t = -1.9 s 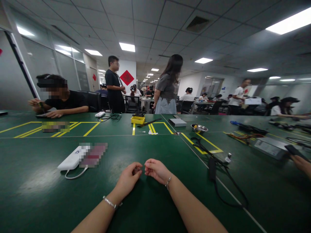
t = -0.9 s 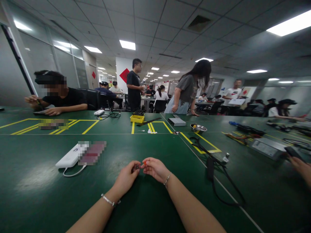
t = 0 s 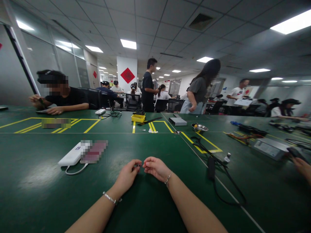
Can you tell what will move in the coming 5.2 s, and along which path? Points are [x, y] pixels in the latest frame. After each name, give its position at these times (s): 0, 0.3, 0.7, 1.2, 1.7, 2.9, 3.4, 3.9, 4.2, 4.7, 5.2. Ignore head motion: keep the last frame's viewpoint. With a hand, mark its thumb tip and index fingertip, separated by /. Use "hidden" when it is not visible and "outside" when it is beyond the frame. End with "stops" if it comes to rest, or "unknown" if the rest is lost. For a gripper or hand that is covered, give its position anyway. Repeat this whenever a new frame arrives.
small orange plastic piece: [144, 165] [144, 166] [144, 166] [144, 166] [145, 165] [144, 165] [144, 165] [140, 165] [138, 165] [138, 165] hidden
right hand: [146, 165]/[146, 162] [146, 165]/[144, 163] [146, 165]/[145, 163] [146, 165]/[145, 163] [146, 161]/[145, 165] [146, 166]/[145, 162] [145, 164]/[145, 162] [140, 165]/[139, 164] [141, 167]/[138, 165] [140, 170]/[138, 166] [139, 171]/[137, 167]

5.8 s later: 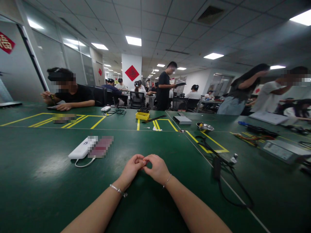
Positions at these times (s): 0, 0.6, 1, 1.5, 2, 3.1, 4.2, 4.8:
left hand: [146, 161]/[144, 159] [143, 167]/[144, 160] stops
right hand: [145, 166]/[143, 162] [179, 151]/[179, 149] [191, 156]/[193, 155] [164, 155]/[166, 147] [179, 154]/[177, 147] [189, 156]/[187, 155] [195, 153]/[194, 153] [193, 154]/[194, 153]

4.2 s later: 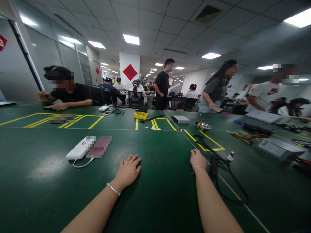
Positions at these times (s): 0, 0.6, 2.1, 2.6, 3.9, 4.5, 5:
small orange plastic piece: [192, 156] [192, 156] [192, 156] hidden hidden [148, 158] [147, 158]
right hand: [193, 151]/[192, 152] [191, 153]/[192, 151] [144, 166]/[143, 158] [192, 156]/[191, 155] [151, 155]/[151, 154] [150, 156]/[148, 156] [150, 156]/[147, 156]

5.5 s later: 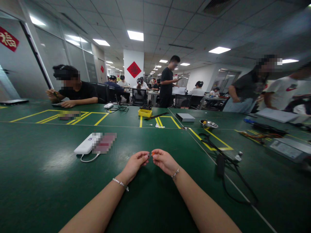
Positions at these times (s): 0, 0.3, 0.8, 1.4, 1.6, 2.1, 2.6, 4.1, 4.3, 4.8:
left hand: [149, 157]/[150, 154] [147, 155]/[149, 157] [149, 155]/[150, 159] [151, 161]/[149, 159] [151, 157]/[150, 160] [149, 154]/[150, 163] [149, 156]/[149, 156] [148, 158]/[150, 155] [149, 159]/[151, 156] [150, 160]/[150, 158]

